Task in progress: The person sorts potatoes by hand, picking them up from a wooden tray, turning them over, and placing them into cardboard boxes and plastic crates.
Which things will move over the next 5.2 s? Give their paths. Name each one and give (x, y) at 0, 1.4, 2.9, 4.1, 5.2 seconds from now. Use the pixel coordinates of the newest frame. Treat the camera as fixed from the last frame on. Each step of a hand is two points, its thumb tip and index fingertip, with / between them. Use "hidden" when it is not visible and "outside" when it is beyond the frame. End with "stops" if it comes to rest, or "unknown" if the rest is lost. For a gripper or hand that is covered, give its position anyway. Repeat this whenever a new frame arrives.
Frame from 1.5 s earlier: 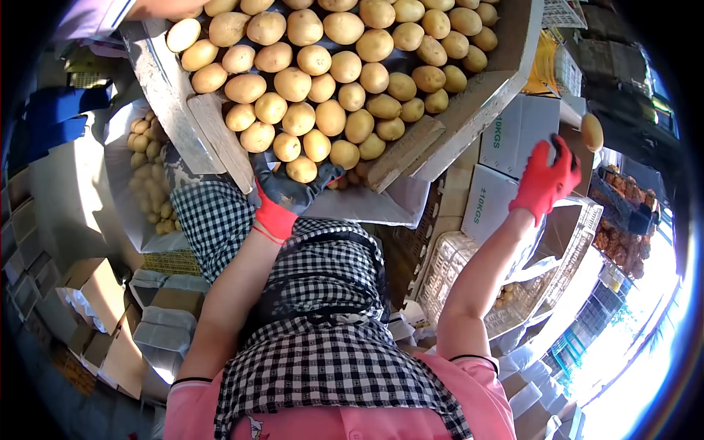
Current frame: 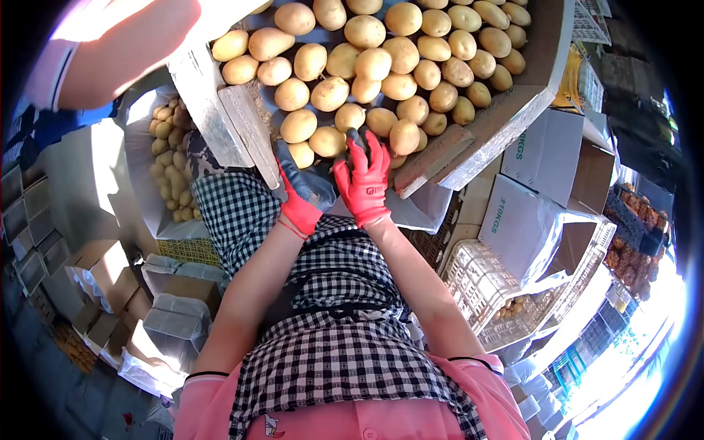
yellow potato: hidden (274, 51) (271, 56) (607, 193) hidden
left hand: (275, 136)/(318, 124) (288, 142)/(314, 129) (279, 142)/(323, 127) (285, 134)/(334, 120) (324, 153)/(323, 132)
right hand: (340, 157)/(351, 130) (331, 161)/(370, 123) (271, 85)/(265, 60) (560, 158)/(585, 158) (274, 127)/(261, 107)

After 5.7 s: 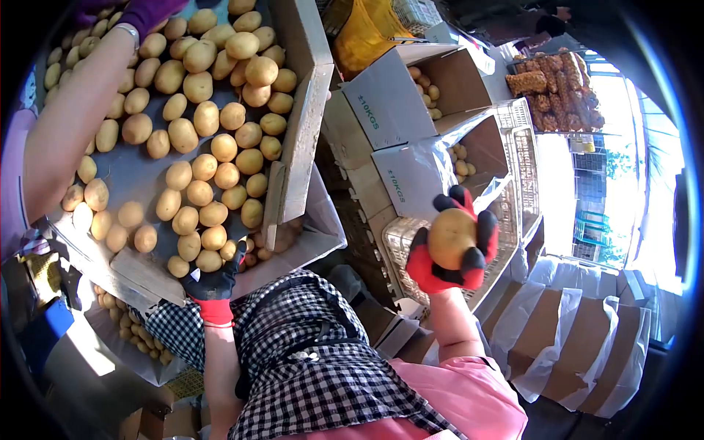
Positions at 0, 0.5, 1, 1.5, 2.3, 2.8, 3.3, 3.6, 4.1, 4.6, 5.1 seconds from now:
large round yellow potato: (452, 238) (494, 281) (485, 202) hidden hidden hidden hidden hidden hidden hidden hidden
rough-skinned round potato: hidden hidden hidden hidden (134, 217) (140, 235) (378, 117) hidden hidden hidden hidden
large yellow potato: hidden hidden hidden hidden (142, 208) (142, 208) (142, 208) (148, 216) (360, 109) hidden hidden
yellow potato: hidden hidden hidden hidden hidden hidden hidden hidden (207, 185) (402, 98) hidden
yellow potato: hidden hidden hidden hidden hidden hidden hidden hidden hidden (209, 184) (314, 123)
left hand: (180, 254)/(198, 232) (185, 246)/(203, 225) (186, 243)/(204, 222) (186, 247)/(204, 226) (168, 268)/(187, 244) (179, 271)/(195, 245) (174, 259)/(198, 229) (191, 264)/(196, 251) (175, 256)/(198, 230) (176, 257)/(199, 231) (183, 256)/(206, 234)
right hand: (411, 251)/(468, 217) (482, 268)/(528, 238) (480, 215)/(504, 198) (371, 172)/(384, 147) (193, 249)/(196, 202) (152, 242)/(135, 222) (306, 145)/(344, 106) (191, 225)/(174, 204) (297, 124)/(307, 88) (332, 120)/(348, 86) (259, 156)/(271, 115)

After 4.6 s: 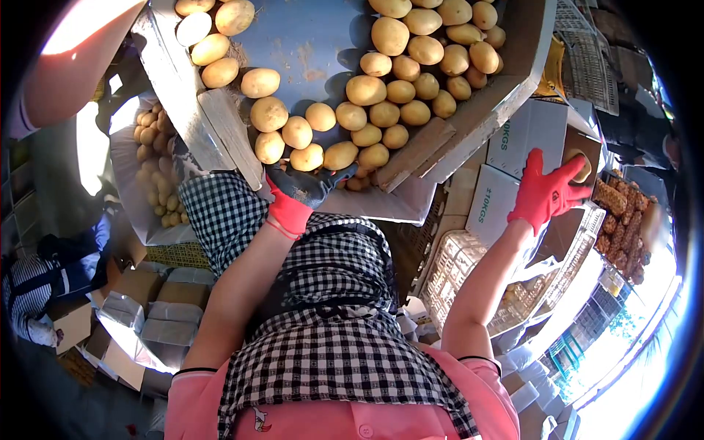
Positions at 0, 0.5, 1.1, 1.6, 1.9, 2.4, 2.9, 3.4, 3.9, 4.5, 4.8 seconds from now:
yellow potato: (366, 90) (517, 128) hidden hidden hidden hidden hidden hidden hidden hidden hidden
large yellow potato: (389, 35) (389, 35) (579, 171) hidden hidden hidden hidden hidden hidden hidden hidden
yellow potato: hidden hidden (333, 88) (329, 94) (335, 126) hidden hidden hidden hidden hidden hidden
large oval potato: hidden hidden hidden (399, 56) (399, 56) (399, 56) (394, 58) (586, 164) hidden hidden hidden
large round yellow potato: hidden hidden hidden (325, 35) (325, 35) (325, 35) (325, 35) (325, 35) (562, 123) hidden hidden
large oval potato: hidden hidden hidden hidden hidden hidden hidden hidden hidden (434, 120) (593, 171)
left hand: (278, 136)/(318, 125) (284, 139)/(318, 132) (310, 155)/(319, 135) (267, 148)/(303, 141) (261, 144)/(307, 134) (271, 135)/(321, 124) (278, 154)/(289, 145) (284, 135)/(321, 129) (298, 139)/(320, 123) (274, 142)/(312, 131) (280, 148)/(297, 137)
right hand: (528, 137)/(561, 128) (467, 115)/(504, 95) (515, 131)/(556, 129) (311, 127)/(324, 82) (337, 149)/(338, 130) (414, 75)/(430, 47) (392, 77)/(391, 40) (507, 121)/(539, 105) (504, 124)/(549, 123) (423, 136)/(462, 107) (399, 118)/(432, 87)

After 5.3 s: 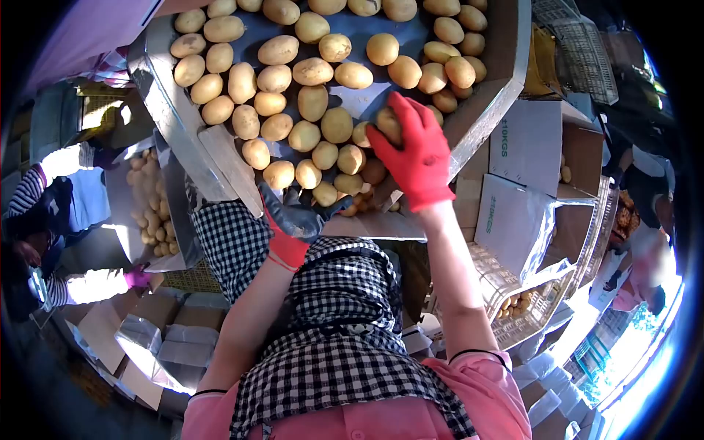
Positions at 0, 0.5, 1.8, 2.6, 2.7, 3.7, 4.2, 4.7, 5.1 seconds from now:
small yellow potato: hidden hidden hidden (403, 70) (535, 181) hidden hidden hidden hidden
oval yellow potato: hidden hidden hidden hidden hidden (245, 110) (297, 150) hidden hidden
large round yellow potato: hidden hidden hidden hidden hidden hidden (299, 94) (299, 94) (293, 108)
left hand: (259, 177)/(307, 160) (281, 179)/(298, 167) (276, 173)/(296, 164) (263, 163)/(310, 147) (263, 165)/(308, 151) (266, 166)/(296, 154) (266, 166)/(299, 156) (284, 180)/(293, 162) (275, 180)/(288, 167)
right hand: (388, 124)/(412, 90) (311, 170)/(345, 128) (423, 109)/(439, 85) (387, 82)/(411, 50) (516, 164)/(552, 152) (256, 127)/(251, 108) (312, 165)/(329, 122) (309, 175)/(330, 129) (309, 161)/(350, 124)

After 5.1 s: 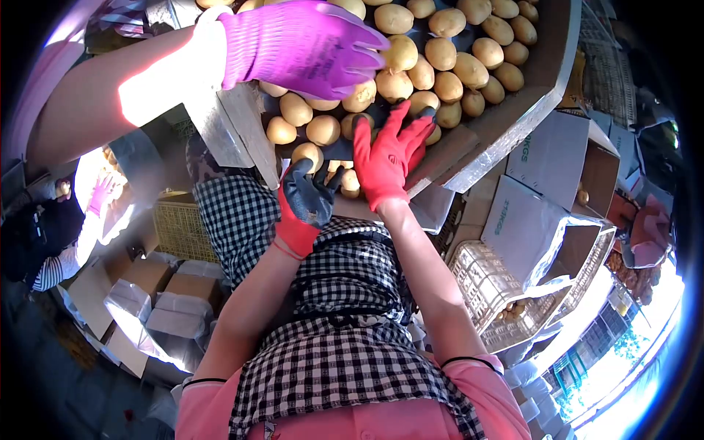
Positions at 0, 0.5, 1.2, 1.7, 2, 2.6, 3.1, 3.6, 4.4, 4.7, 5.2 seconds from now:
large round yellow potato: (330, 75) (319, 93) (388, 114) (624, 206) hidden hidden hidden hidden hidden hidden hidden
round yellow potato: hidden hidden hidden (386, 97) (387, 100) (607, 183) hidden hidden hidden hidden hidden
yellow potato: hidden hidden hidden hidden hidden hidden (382, 104) (593, 169) hidden hidden hidden
small yellow potato: hidden hidden hidden hidden hidden hidden hidden (404, 51) (402, 58) (526, 237) hidden
left hand: (294, 153)/(309, 140) (288, 145)/(318, 129) (280, 130)/(333, 113) (283, 129)/(337, 115) (300, 151)/(310, 140) (284, 140)/(324, 122) (280, 132)/(326, 122) (291, 127)/(339, 116) (293, 124)/(341, 116) (288, 131)/(338, 123) (289, 130)/(325, 125)
right hand: (335, 136)/(386, 103) (323, 117)/(323, 80) (459, 110)/(427, 77) (587, 179)/(580, 140) (365, 141)/(381, 100) (393, 136)/(405, 107) (372, 126)/(378, 93) (550, 152)/(571, 138) (409, 69)/(420, 40) (508, 242)/(533, 234) (355, 216)/(361, 191)

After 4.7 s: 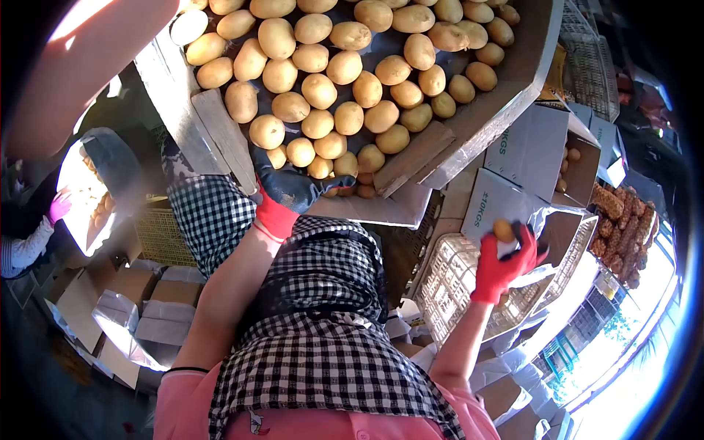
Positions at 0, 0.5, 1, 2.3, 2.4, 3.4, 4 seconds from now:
yellow potato: hidden hidden hidden (317, 121) (289, 169) hidden hidden
left hand: (260, 134)/(311, 124) (261, 134)/(298, 126) (258, 140)/(292, 132) (251, 146)/(270, 130) (251, 141)/(279, 126) (273, 131)/(313, 123) (260, 146)/(278, 133)
right hand: (486, 235)/(511, 226) (330, 216)/(335, 191) (358, 164)/(353, 157) (306, 156)/(322, 109) (302, 160)/(321, 118) (521, 214)/(544, 211) (314, 129)/(367, 98)

